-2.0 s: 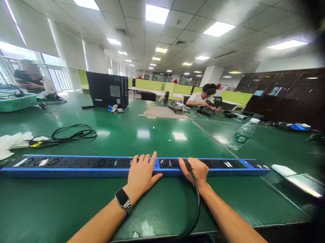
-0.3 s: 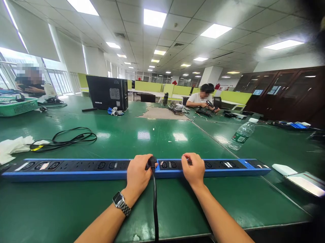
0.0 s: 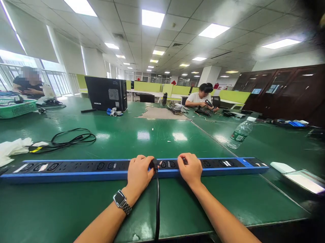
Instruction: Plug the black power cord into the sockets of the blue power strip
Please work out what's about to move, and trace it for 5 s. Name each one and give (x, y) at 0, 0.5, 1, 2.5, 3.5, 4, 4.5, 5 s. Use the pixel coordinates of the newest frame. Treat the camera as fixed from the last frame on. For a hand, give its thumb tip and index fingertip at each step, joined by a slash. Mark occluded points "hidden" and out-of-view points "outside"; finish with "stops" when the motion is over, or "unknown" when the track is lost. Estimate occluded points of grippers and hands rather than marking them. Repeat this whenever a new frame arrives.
black power cord with plug: (158, 198) (156, 198) (155, 199) (151, 197) (155, 195) (155, 198) (155, 196) (156, 192)
left hand: (153, 165)/(153, 160) (158, 172)/(157, 160) (158, 171)/(157, 163) (154, 163)/(153, 156) (152, 172)/(149, 163) (148, 170)/(149, 164) (149, 167)/(151, 162) (155, 167)/(156, 160)
right hand: (180, 157)/(179, 159) (178, 159)/(177, 161) (178, 158)/(176, 161) (178, 159)/(177, 161) (136, 150)/(143, 157) (136, 151)/(144, 158) (138, 145)/(143, 157) (159, 155)/(161, 160)

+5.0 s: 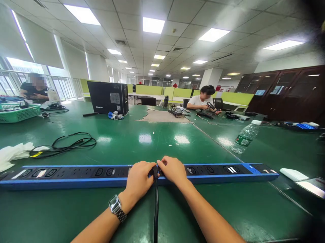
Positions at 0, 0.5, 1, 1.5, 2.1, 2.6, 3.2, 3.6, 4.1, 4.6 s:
black power cord with plug: (157, 202) (154, 200) (95, 200) (101, 206) (108, 206) stops
left hand: (156, 174)/(157, 166) (155, 168)/(155, 160) (118, 152)/(119, 150) (123, 164)/(121, 163) (128, 175)/(124, 167) (130, 184)/(128, 167) (129, 174)/(127, 161) (126, 168)/(125, 165) (128, 169)/(124, 161) (127, 168)/(124, 166)

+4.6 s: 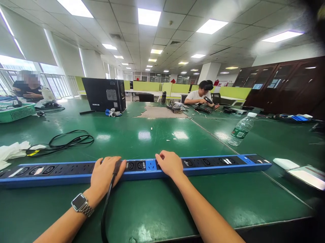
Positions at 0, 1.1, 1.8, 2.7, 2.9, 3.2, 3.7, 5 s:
black power cord with plug: (107, 198) (108, 198) (109, 198) (109, 198) (108, 198) (108, 198) (107, 199) (141, 198)
left hand: (125, 162)/(122, 161) (125, 163)/(122, 160) (126, 163)/(121, 160) (127, 164)/(123, 160) (127, 164)/(123, 160) (127, 163)/(123, 160) (127, 163)/(123, 161) (157, 159)/(153, 160)

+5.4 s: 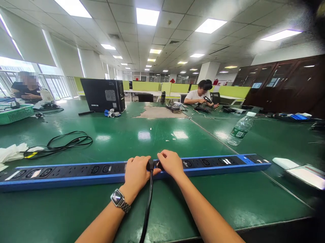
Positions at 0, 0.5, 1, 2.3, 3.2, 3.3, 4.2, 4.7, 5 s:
left hand: (159, 167)/(152, 160) (148, 176)/(139, 159) (146, 174)/(138, 162) (148, 175)/(140, 163) (147, 172)/(143, 159) (147, 170)/(145, 158) (147, 167)/(154, 161) (152, 171)/(148, 157) (146, 172)/(147, 160)
right hand: (160, 154)/(160, 159) (135, 154)/(140, 156) (134, 151)/(141, 156) (134, 151)/(142, 156) (144, 139)/(142, 155) (153, 138)/(149, 151) (157, 148)/(159, 159) (156, 149)/(162, 161) (143, 163)/(150, 180)

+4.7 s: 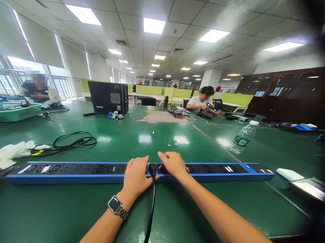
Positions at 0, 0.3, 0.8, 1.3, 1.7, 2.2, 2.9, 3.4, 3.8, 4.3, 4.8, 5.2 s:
black power cord with plug: (153, 200) (154, 202) (155, 201) (156, 200) (156, 202) (144, 203) (212, 203) (210, 204) (202, 203) (200, 204) stops
left hand: (155, 173)/(151, 159) (149, 174)/(150, 163) (146, 175)/(150, 161) (148, 176)/(151, 161) (148, 176)/(151, 161) (147, 170)/(152, 166) (156, 180)/(156, 162) stops
right hand: (159, 152)/(164, 164) (146, 164)/(153, 182) (152, 165)/(151, 179) (153, 165)/(152, 179) (153, 167)/(152, 181) (140, 177)/(144, 190) (191, 161)/(191, 175) (187, 160)/(190, 176) (182, 159)/(191, 176) (180, 161)/(192, 172) (177, 161)/(189, 168) (179, 163)/(190, 172)

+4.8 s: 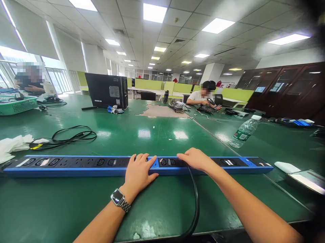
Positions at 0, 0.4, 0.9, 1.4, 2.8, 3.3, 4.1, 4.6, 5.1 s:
right hand: (178, 155)/(190, 162) (181, 157)/(191, 166) (168, 152)/(173, 156) (168, 153)/(173, 157) (190, 158)/(182, 156) (176, 162)/(179, 155) (180, 156)/(179, 159) stops

